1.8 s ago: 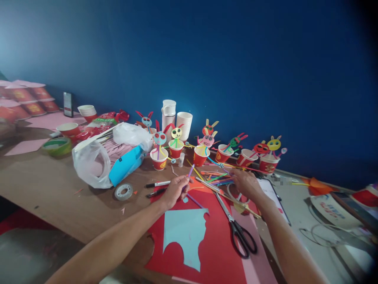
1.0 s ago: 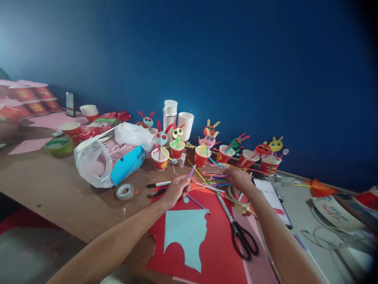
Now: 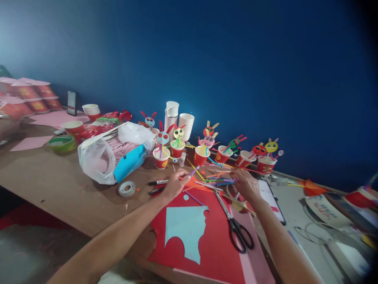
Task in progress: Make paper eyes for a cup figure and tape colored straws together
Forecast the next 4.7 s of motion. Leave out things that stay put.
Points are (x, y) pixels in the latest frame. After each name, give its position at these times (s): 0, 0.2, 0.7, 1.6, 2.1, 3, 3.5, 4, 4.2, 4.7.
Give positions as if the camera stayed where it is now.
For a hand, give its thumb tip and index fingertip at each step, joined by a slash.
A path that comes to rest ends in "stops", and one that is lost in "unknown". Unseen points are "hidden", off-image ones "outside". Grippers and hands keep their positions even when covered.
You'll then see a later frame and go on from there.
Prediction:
bunch of colored straws: hidden hidden hidden (196, 189) (209, 185) (218, 191) (201, 179) (199, 191) (200, 195) (204, 183)
purple straw: (194, 173) (192, 170) (202, 172) (202, 174) stops
left hand: (190, 176)/(191, 177) (191, 174)/(193, 175) (202, 175)/(203, 177) (193, 176)/(195, 179) (204, 195)/(201, 200) (211, 203)/(210, 211) (202, 188)/(202, 193) (206, 196)/(203, 205) (206, 196)/(203, 204) (209, 200)/(206, 208)
right hand: (233, 175)/(231, 174) (236, 176)/(234, 173) (241, 172)/(238, 176) (196, 189)/(194, 183) (205, 186)/(201, 192) (226, 180)/(222, 182) (219, 181)/(205, 182) unknown

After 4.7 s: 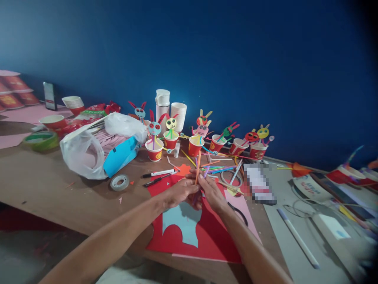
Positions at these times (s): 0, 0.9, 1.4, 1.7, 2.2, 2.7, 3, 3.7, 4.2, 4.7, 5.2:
bunch of colored straws: (199, 170) (207, 178) (196, 165) (184, 163) (187, 164) (184, 166) (181, 164) (186, 166) (188, 166) (161, 139) (152, 131)
left hand: (204, 186)/(202, 194) (211, 192)/(206, 199) (201, 178)/(200, 185) (189, 165)/(192, 168) (191, 169)/(196, 170) (187, 166)/(191, 167) (185, 163)/(187, 164) (192, 170)/(193, 173) (194, 171)/(195, 175) (171, 151)/(172, 153) (162, 144)/(163, 147)
right hand: (200, 175)/(192, 171) (221, 167)/(214, 173) (214, 168)/(204, 168) (199, 174)/(193, 172) (188, 184)/(187, 193) (187, 184)/(188, 196) (186, 190)/(184, 190) (187, 189)/(193, 197) (187, 189)/(189, 196) (205, 178)/(204, 179) (199, 186)/(199, 189)

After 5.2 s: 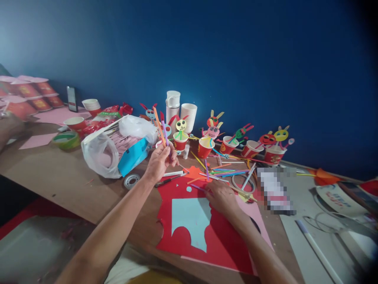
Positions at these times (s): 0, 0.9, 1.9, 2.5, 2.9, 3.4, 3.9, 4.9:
bunch of colored straws: (162, 134) (173, 144) (186, 156) (181, 153) (171, 146) (175, 149) (173, 148) (188, 160)
purple straw: (200, 189) (208, 181) (197, 181) (195, 180) (217, 180) hidden hidden hidden
left hand: (172, 148)/(173, 150) (179, 158)/(180, 161) (191, 167)/(190, 169) (185, 164)/(184, 167) (176, 155)/(179, 161) (180, 158)/(182, 164) (179, 159)/(182, 162) (190, 168)/(193, 170)
right hand: (208, 190)/(209, 192) (210, 181)/(208, 188) (202, 186)/(201, 190) (202, 186)/(202, 193) (227, 178)/(225, 177) (204, 166)/(204, 164) (206, 165)/(207, 164) (191, 177)/(189, 180)

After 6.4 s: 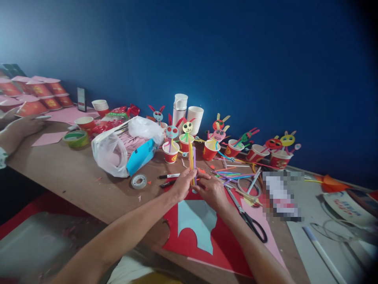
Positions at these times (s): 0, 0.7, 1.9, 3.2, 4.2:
left hand: (198, 169)/(199, 172) (198, 170)/(200, 175) (193, 162)/(196, 158) (190, 161)/(193, 164) (189, 160)/(193, 162)
right hand: (193, 184)/(199, 189) (193, 183)/(193, 193) (189, 186)/(189, 198) (185, 189)/(186, 200) (185, 188)/(184, 194)

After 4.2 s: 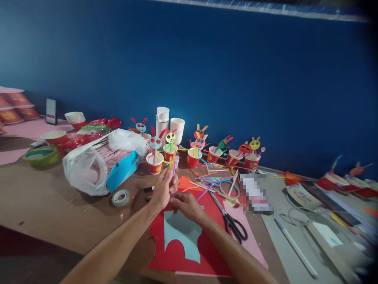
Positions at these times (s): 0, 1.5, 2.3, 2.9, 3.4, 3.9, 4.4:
black-handled scissors: (228, 218) hidden (207, 194) stops
bunch of colored straws: (174, 174) (177, 181) (178, 184) stops
left hand: (172, 169)/(176, 172) (178, 175)/(180, 182) (179, 180)/(182, 185) (181, 181)/(183, 188) stops

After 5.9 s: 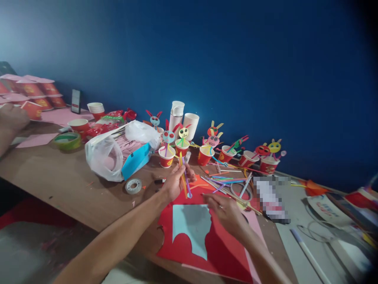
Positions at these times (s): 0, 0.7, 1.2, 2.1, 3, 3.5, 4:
bunch of colored straws: (184, 177) (187, 178) (184, 179) (185, 193) (169, 230) (178, 236) (177, 238)
left hand: (186, 166)/(188, 167) (187, 169)/(190, 170) (187, 169)/(187, 172) (172, 160)/(184, 167) (192, 212)/(191, 219) (194, 210)/(193, 218) (193, 213)/(191, 220)
right hand: (211, 200)/(204, 201) (192, 196)/(189, 208) (194, 194)/(186, 213) (202, 205)/(205, 218) (201, 201)/(194, 204) (196, 215)/(188, 199) (194, 214)/(185, 202)

